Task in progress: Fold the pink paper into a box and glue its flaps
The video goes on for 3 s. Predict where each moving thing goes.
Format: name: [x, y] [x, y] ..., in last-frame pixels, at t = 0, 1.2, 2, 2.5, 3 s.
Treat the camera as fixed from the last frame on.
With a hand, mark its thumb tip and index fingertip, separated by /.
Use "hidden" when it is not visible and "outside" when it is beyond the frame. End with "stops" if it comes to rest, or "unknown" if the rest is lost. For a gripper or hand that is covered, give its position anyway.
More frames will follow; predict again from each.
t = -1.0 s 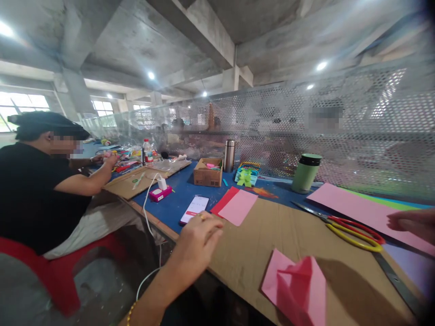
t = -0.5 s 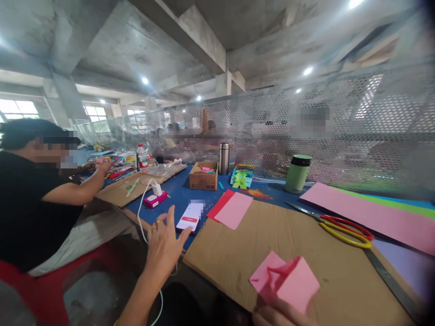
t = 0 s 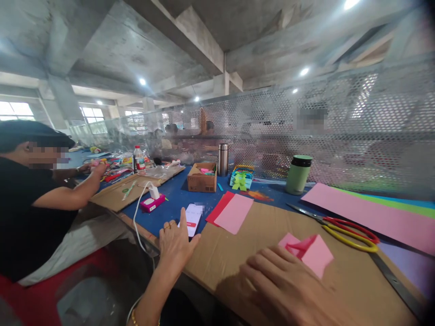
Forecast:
smartphone with lit screen: [192, 218] [196, 209] [201, 206] [200, 205] [214, 191]
white charging cable: [141, 246] [148, 253] [153, 261] [149, 263] hidden
left hand: [194, 233]/[181, 210] [196, 227]/[197, 220] [201, 228]/[200, 235] [199, 226]/[201, 234] unknown
right hand: [251, 283]/[248, 287] [199, 206]/[199, 206] [204, 203]/[207, 204] [204, 201]/[208, 202] [217, 190]/[221, 191]

